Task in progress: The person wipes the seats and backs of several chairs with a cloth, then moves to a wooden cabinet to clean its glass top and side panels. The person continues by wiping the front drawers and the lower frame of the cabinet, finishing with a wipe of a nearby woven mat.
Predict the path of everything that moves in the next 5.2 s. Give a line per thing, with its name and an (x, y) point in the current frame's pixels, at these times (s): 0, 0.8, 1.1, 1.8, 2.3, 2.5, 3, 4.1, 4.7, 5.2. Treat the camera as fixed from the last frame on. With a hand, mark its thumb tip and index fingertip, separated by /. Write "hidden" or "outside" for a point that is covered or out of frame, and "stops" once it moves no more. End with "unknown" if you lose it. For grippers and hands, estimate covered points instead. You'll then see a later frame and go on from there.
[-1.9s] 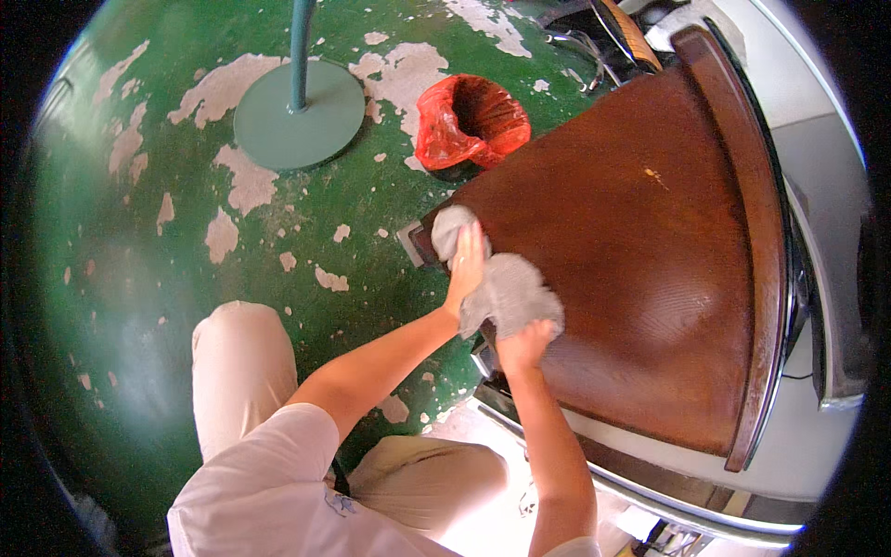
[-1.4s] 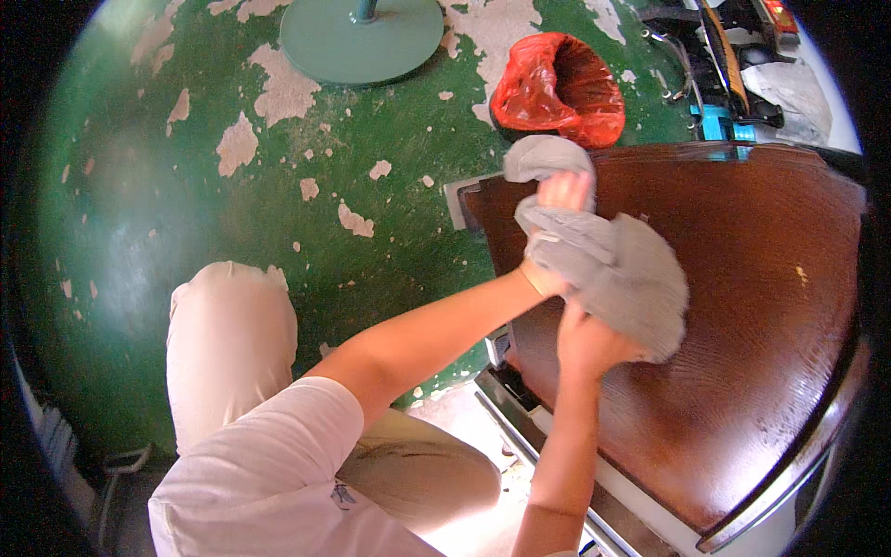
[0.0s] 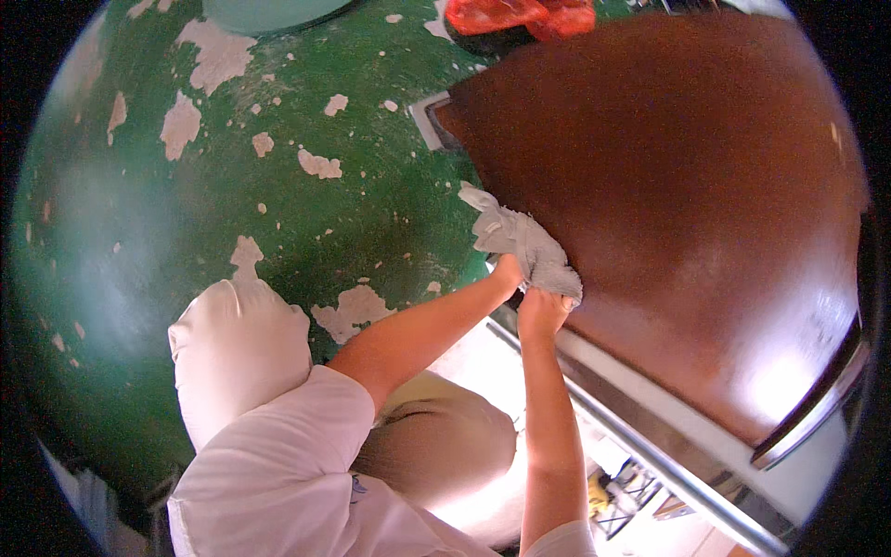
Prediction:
grey cleaning cloth: (525, 245) (610, 286) (629, 288) (521, 285) (512, 266) (514, 260) (538, 236) (769, 236) (656, 158) hidden
left hand: (534, 244)/(534, 233) (591, 282)/(623, 280) (630, 291)/(655, 283) (522, 293)/(550, 299) (504, 251)/(525, 276) (518, 251)/(542, 273) (547, 228)/(559, 236) (746, 194)/(781, 161) (669, 137)/(670, 92) (814, 299)/(824, 196)
right hand: (532, 285)/(539, 272) (586, 282)/(620, 289) (582, 293)/(613, 296) (498, 265)/(515, 262) (525, 273)/(530, 258) (531, 286)/(537, 269) (521, 228)/(519, 210) (754, 265)/(748, 192) (643, 178)/(659, 140) unknown

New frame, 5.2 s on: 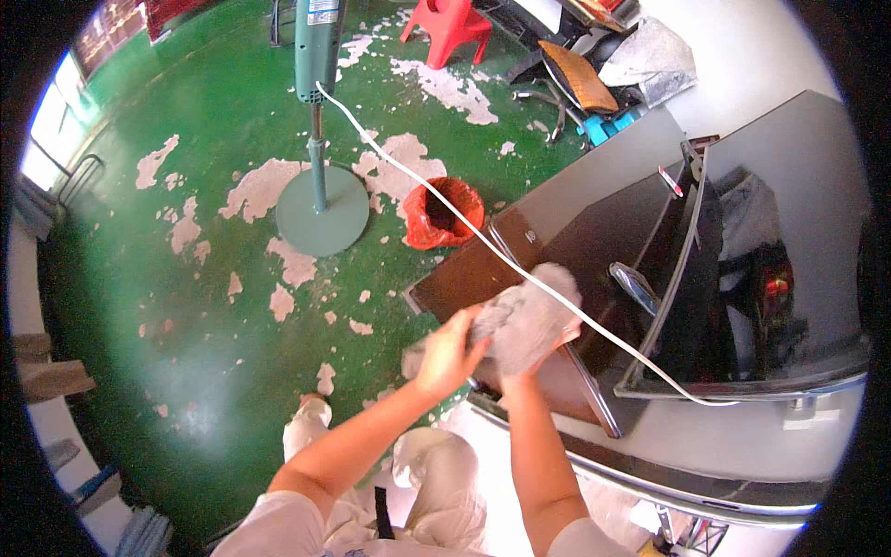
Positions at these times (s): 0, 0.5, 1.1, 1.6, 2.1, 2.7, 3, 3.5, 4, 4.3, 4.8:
grey cleaning cloth: (512, 324) (409, 310) (148, 317) (119, 154) (196, 27) outside outside (465, 16) (554, 80) (609, 165) (568, 277)
left hand: (482, 338)/(475, 310) (373, 343)/(369, 320) (115, 279)/(121, 272) (99, 125)/(102, 127) (195, 1)/outside outside outside (483, 7)/(491, 14) (591, 76)/(594, 82) (620, 154)/(637, 172) (563, 222)/(583, 254)
right hand: (492, 302)/(511, 284) (404, 292)/(407, 278) (183, 272)/(162, 289) (153, 130)/(142, 146) (226, 27)/(213, 29) outside (377, 21)/(379, 27) (467, 35)/(462, 46) (515, 93)/(502, 105) (580, 153)/(560, 172) (578, 309)/(587, 333)

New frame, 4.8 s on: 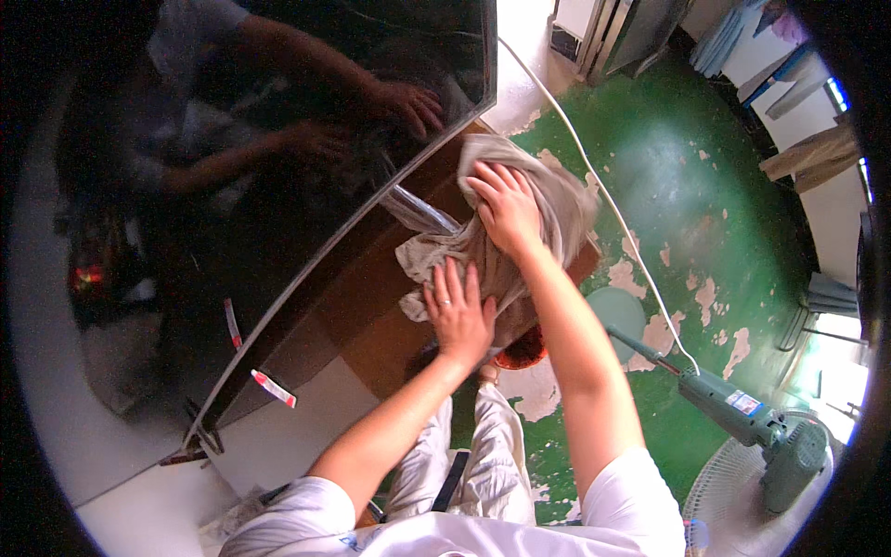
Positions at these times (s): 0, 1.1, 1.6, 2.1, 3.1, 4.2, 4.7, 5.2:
grey cleaning cloth: (498, 234) (422, 242) (352, 246) (368, 265) (332, 325) (316, 342) (290, 392) (318, 393)
small red and white tube: (274, 389) (274, 389) (274, 389) (274, 389) (274, 389) (255, 413) (392, 358) (390, 358)
left hand: (492, 297)/(472, 262) (343, 248)/(336, 240) (301, 283)/(290, 282) (338, 288)/(313, 266) (310, 325)/(295, 302) (264, 412)/(253, 397) (395, 344)/(397, 324) (318, 410)/(297, 388)
right hand: (484, 202)/(477, 177) (352, 228)/(365, 196) (288, 239)/(290, 221) (343, 261)/(342, 231) (325, 336)/(320, 310) (288, 351)/(289, 327) (276, 419)/(272, 401) (333, 409)/(321, 382)

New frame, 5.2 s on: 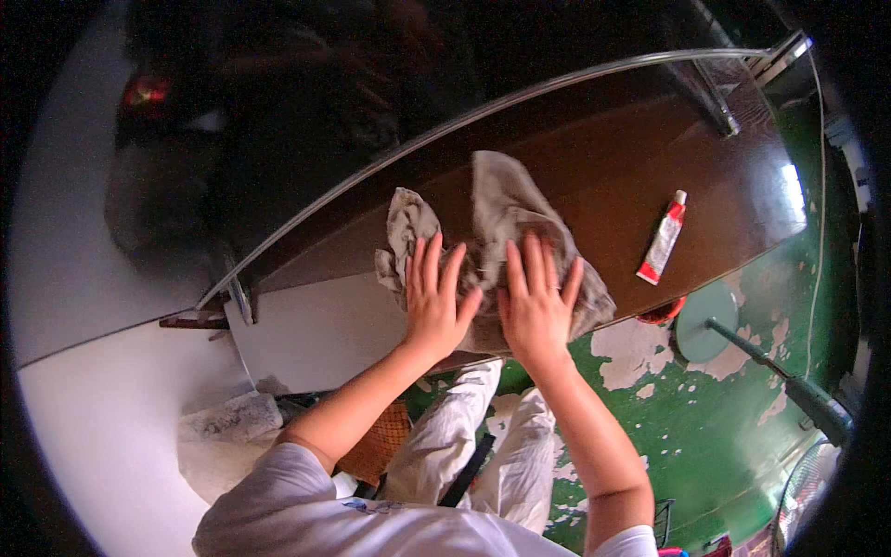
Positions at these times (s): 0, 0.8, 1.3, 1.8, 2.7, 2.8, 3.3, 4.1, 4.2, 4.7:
grey cleaning cloth: (494, 258) (460, 109) (353, 200) (287, 188) (303, 286) (306, 333) (258, 271) (279, 338) (328, 302) (299, 267)
left hand: (479, 284)/(465, 240) (421, 117)/(419, 109) (364, 224)/(342, 202) (287, 213)/(265, 218) (323, 319)/(315, 304) (324, 353)/(323, 348) (241, 285)/(228, 280) (317, 331)/(302, 331) (390, 315)/(366, 300) (313, 284)/(287, 272)
right hand: (500, 289)/(508, 241) (453, 70)/(460, 48) (358, 173)/(356, 141) (304, 141)/(302, 117) (303, 273)/(284, 264) (305, 335)/(288, 318) (239, 240)/(240, 222) (274, 349)/(260, 344) (318, 312)/(294, 302) (289, 245)/(272, 222)

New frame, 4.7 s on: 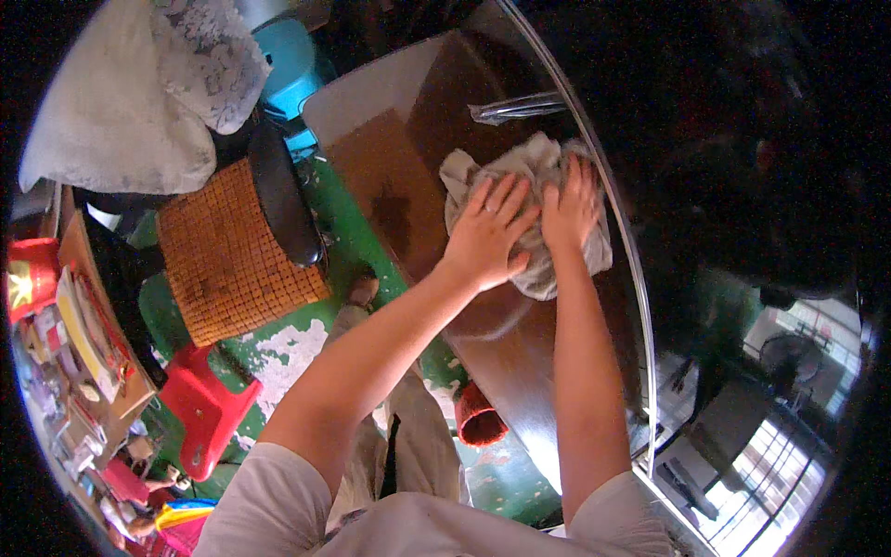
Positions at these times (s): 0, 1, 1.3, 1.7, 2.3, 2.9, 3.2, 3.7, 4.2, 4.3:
grey cleaning cloth: (529, 212) (400, 182) (418, 214) (468, 289) (417, 171) (461, 283) (428, 256) (523, 383) (510, 378) (523, 405)
left hand: (527, 257)/(534, 208) (380, 193)/(378, 167) (406, 215)/(399, 189) (466, 296)/(464, 264) (367, 121)/(371, 109) (463, 281)/(459, 253) (444, 244)/(426, 211) (496, 376)/(507, 373) (501, 336)/(512, 340) (517, 369)/(531, 381)
right hand: (548, 187)/(575, 160) (374, 201)/(390, 151) (400, 249)/(415, 201) (477, 347)/(488, 326) (385, 227)/(368, 203) (461, 316)/(461, 309) (421, 300)/(420, 295) (534, 415)/(545, 430) (516, 405)/(523, 412) (534, 425)/(539, 432)

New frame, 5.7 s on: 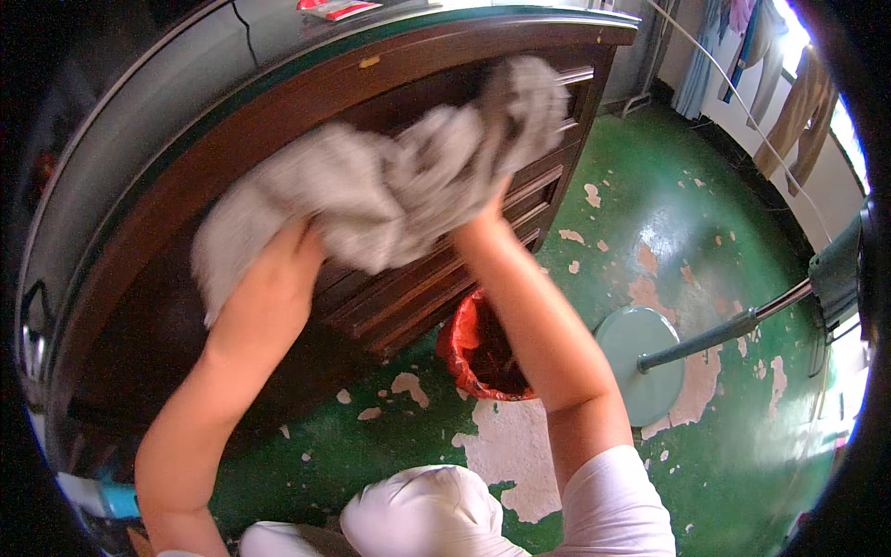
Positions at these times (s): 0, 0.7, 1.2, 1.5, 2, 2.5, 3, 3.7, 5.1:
grey cleaning cloth: (383, 181) (403, 356) (370, 357) (356, 369) (379, 355) (453, 293) (423, 195) (522, 151) (517, 213)
waste bin with red liner: (490, 348) (490, 348) (522, 335) (582, 307) (616, 269) (599, 275) stops
left hand: (306, 261)/(314, 226) (370, 350)/(359, 294) (335, 356)/(343, 330) (324, 367)/(330, 341) (360, 366)/(351, 325) (393, 328)/(425, 299) (363, 264)/(392, 210) (493, 187)/(521, 146) (460, 267)/(490, 233)
right hand: (464, 117)/(510, 81) (415, 391)/(404, 347) (566, 366)/(578, 347) (620, 336)/(632, 324) (634, 296)/(663, 297) (522, 294)/(522, 284) (450, 177)/(502, 147) (558, 141)/(592, 125) (536, 187)/(571, 183)

